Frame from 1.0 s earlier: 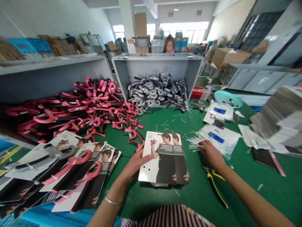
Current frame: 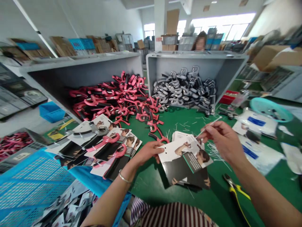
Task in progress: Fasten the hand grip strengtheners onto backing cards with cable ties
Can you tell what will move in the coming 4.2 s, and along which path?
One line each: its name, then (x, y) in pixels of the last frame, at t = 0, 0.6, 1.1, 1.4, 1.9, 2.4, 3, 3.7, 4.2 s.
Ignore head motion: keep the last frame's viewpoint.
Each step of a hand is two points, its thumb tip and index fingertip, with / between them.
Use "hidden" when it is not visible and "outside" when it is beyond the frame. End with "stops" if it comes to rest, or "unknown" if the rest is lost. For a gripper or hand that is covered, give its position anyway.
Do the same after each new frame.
printed backing card: (182, 161) (174, 159) stops
white cable tie: (210, 125) (168, 142) (167, 142) (166, 143) (165, 145) (165, 145) (167, 139) (167, 141) (166, 144)
left hand: (166, 150)/(166, 151) (159, 143)/(162, 143) (160, 166)/(162, 165) (162, 157)/(164, 156) (166, 154)/(164, 147) (156, 144)/(158, 143) (167, 152)/(167, 147) (167, 152)/(164, 147) (157, 170)/(162, 166)
right hand: (207, 128)/(207, 129) (171, 141)/(170, 142) (170, 144)/(169, 145) (168, 144)/(168, 144) (171, 149)/(166, 149) (167, 149)/(167, 151) (171, 143)/(169, 143) (167, 144)/(168, 145) (168, 144)/(168, 144)

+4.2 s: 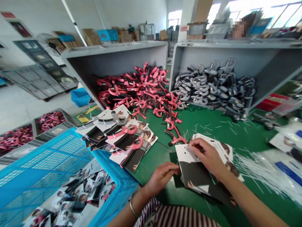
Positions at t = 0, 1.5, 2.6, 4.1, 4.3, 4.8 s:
printed backing card: (196, 165) (197, 165) (207, 162) (225, 167) (229, 170) (229, 170)
pink and black hand grip strengthener: (176, 136) (176, 136) (181, 141) (233, 156) (218, 155) (217, 168)
white cable tie: (186, 146) (184, 148) (197, 173) stops
left hand: (175, 171)/(181, 168) (175, 146)/(179, 145) (177, 139)/(186, 135) (197, 163)/(193, 151) (195, 161)/(190, 148) (203, 149)/(209, 147)
right hand: (191, 146)/(190, 146) (188, 154)/(185, 153) (254, 169)/(249, 163) (247, 165)/(248, 168) (231, 162)/(233, 164) (227, 180)/(226, 171)

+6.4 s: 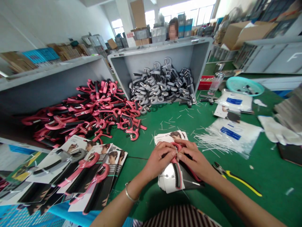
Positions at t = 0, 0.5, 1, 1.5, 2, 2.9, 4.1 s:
printed backing card: (175, 164) (170, 159) (170, 166) (168, 168) (169, 168) (169, 167) (168, 164)
pink and black hand grip strengthener: (179, 163) (174, 158) (172, 162) (169, 163) (174, 163) (174, 162) (170, 158)
white cable tie: hidden hidden (167, 176) (164, 174) (173, 172) (173, 175) (166, 169)
white cable tie: (177, 153) (172, 160) (169, 163) (166, 164) (171, 163) (172, 164) (168, 159)
left hand: (175, 152)/(178, 154) (187, 177)/(186, 180) (163, 181)/(164, 174) (155, 177)/(161, 174) (169, 176)/(170, 175) (172, 180)/(172, 179) (168, 180)/(165, 171)
right hand: (179, 154)/(177, 158) (175, 152)/(171, 144) (175, 183)/(175, 181) (168, 183)/(164, 184) (176, 177)/(178, 179) (174, 179)/(179, 182) (171, 175)/(172, 179)

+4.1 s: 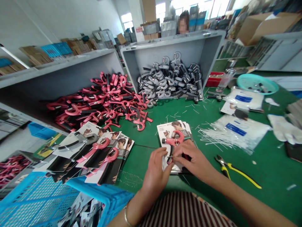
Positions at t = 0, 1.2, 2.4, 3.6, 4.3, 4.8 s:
printed backing card: (174, 146) (176, 147) (180, 131) hidden (159, 118) (136, 120)
pink and black hand grip strengthener: (175, 144) (173, 145) (178, 131) hidden (164, 123) (134, 119)
yellow-handled cutting pliers: (231, 170) (230, 178) (214, 137) (200, 155) (183, 156) (198, 162)
white cable tie: (170, 156) (165, 150) (175, 149) hidden (164, 142) hidden
white cable tie: (174, 142) (173, 142) (178, 130) hidden (162, 122) hidden
left hand: (171, 163)/(169, 155) (169, 147)/(167, 138) (171, 142)/(170, 134) unknown
right hand: (176, 157)/(176, 161) (240, 183)/(228, 178) (215, 147)/(207, 135) (198, 160)/(191, 147) (183, 166)/(179, 152) unknown

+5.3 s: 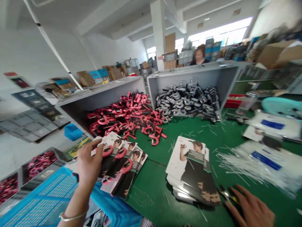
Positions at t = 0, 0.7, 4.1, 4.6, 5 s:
yellow-handled cutting pliers: (231, 202) (237, 211) stops
printed backing card: (191, 166) (196, 165) (172, 162) (171, 162) (170, 161)
left hand: (107, 146)/(106, 141) (183, 163)/(179, 154) (166, 161)/(167, 163) (167, 159)/(168, 161) unknown
right hand: (226, 201)/(227, 189) (232, 167)/(232, 170) (174, 159)/(171, 160) stops

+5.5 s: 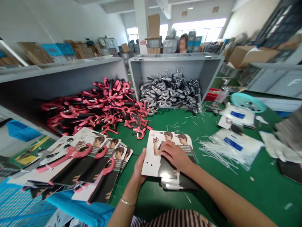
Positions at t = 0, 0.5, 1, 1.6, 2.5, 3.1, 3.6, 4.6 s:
printed backing card: (159, 155) (165, 154) (169, 151) (167, 153) (172, 149) (172, 149) (171, 156) (168, 157)
white cable tie: hidden hidden hidden (213, 150) (209, 181) (200, 171) (185, 135) (162, 143)
left hand: (150, 149)/(156, 146) (163, 150)/(164, 144) (160, 162)/(159, 158) (155, 159)/(155, 154) (180, 169)/(192, 162) (179, 176)/(184, 170) (158, 151)/(158, 149) (154, 166)/(157, 165)
right hand: (161, 152)/(160, 154) (217, 159)/(216, 160) (212, 153)/(211, 155) (215, 149)/(215, 152) (201, 170)/(201, 170) (188, 171)/(188, 176) (176, 135)/(174, 136) (165, 144)/(163, 145)

